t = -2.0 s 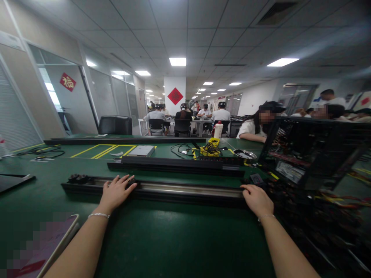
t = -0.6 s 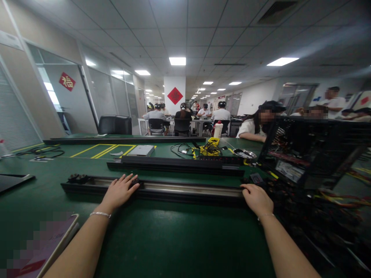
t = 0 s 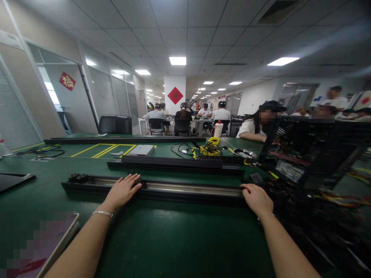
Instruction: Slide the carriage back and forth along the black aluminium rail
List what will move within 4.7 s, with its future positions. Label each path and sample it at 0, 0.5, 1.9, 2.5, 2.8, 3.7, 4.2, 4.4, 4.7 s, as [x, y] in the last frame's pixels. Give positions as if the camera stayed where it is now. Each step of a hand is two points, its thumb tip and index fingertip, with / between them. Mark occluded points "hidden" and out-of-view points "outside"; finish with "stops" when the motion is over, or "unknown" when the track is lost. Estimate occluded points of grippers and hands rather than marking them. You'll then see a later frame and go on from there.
small black wheeled carriage: [138, 181] [142, 182] [146, 183] [150, 183] [150, 182] [156, 184] stops
left hand: [141, 185]/[140, 175] [143, 186]/[143, 176] [144, 186]/[144, 183] [149, 187]/[149, 184] [149, 188]/[150, 183] [153, 190]/[155, 183] stops

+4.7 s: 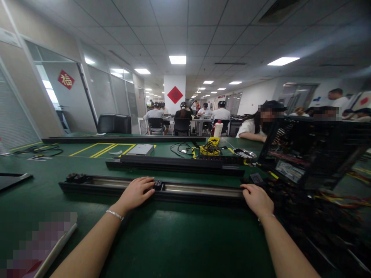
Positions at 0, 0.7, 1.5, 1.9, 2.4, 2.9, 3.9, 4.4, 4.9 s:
small black wheeled carriage: [158, 185] [160, 185] [160, 185] [162, 185] [163, 185] [165, 186] stops
left hand: [154, 191]/[156, 184] [155, 194]/[158, 184] [154, 192]/[156, 184] [153, 195]/[157, 184] [156, 196]/[159, 188] [157, 197]/[161, 187] [158, 198]/[163, 187] [161, 199]/[164, 188] [163, 196]/[165, 184]

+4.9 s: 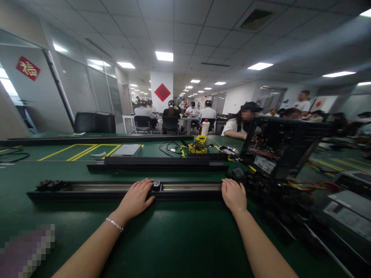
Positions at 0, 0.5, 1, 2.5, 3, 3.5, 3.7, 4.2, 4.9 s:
small black wheeled carriage: [157, 185] [158, 186] [159, 186] [166, 185] [166, 185] [169, 185] [171, 186] [175, 186] [177, 185]
left hand: [154, 196]/[155, 184] [155, 195]/[156, 184] [155, 196]/[157, 185] [161, 198]/[162, 185] [163, 198]/[165, 185] [166, 198]/[167, 184] [166, 198]/[168, 184] [173, 197]/[173, 185] [172, 199]/[174, 185]
right hand: [226, 184]/[222, 180] [225, 188]/[223, 182] [206, 197]/[203, 186] stops

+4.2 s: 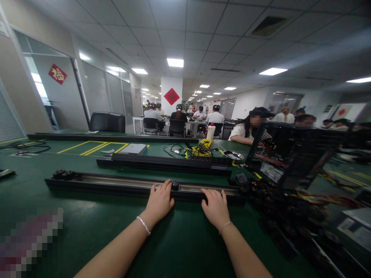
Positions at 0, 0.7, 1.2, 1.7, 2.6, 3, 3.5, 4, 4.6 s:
small black wheeled carriage: [175, 185] [176, 185] [177, 185] [181, 185] [182, 186] [185, 186] [186, 186] [187, 186] [190, 187]
left hand: [171, 197]/[173, 184] [171, 198]/[174, 184] [175, 198]/[175, 185] [175, 199]/[178, 184] [177, 198]/[178, 185] [178, 198]/[180, 185] [178, 198]/[182, 185] [179, 199]/[183, 185] [184, 199]/[187, 186]

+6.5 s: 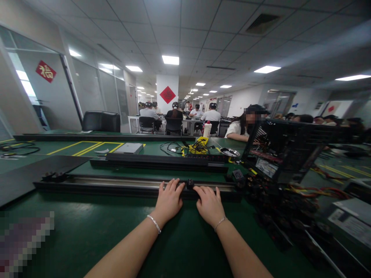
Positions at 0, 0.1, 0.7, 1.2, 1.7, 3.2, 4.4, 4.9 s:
small black wheeled carriage: [190, 184] [190, 184] [194, 184] [194, 185] [196, 184] [200, 185] [206, 185] [209, 185]
right hand: [201, 199]/[193, 189] [202, 200]/[194, 189] [205, 199]/[197, 189] [206, 199]/[197, 190] [206, 198]/[198, 190] [208, 197]/[203, 192] [214, 194]/[209, 192] [217, 193]/[212, 192]

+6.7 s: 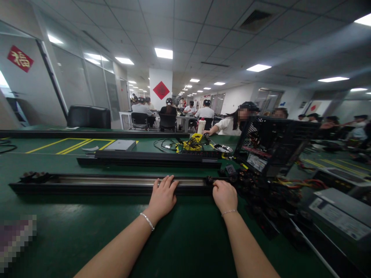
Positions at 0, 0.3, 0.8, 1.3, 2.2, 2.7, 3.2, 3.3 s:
small black wheeled carriage: [209, 181] [210, 181] [212, 181] [214, 179] [219, 180] [222, 180] stops
right hand: [218, 187]/[213, 187] [218, 187]/[214, 188] [213, 185]/[209, 179] [211, 185]/[206, 185] [209, 183]/[209, 184] [212, 182]/[213, 185] stops

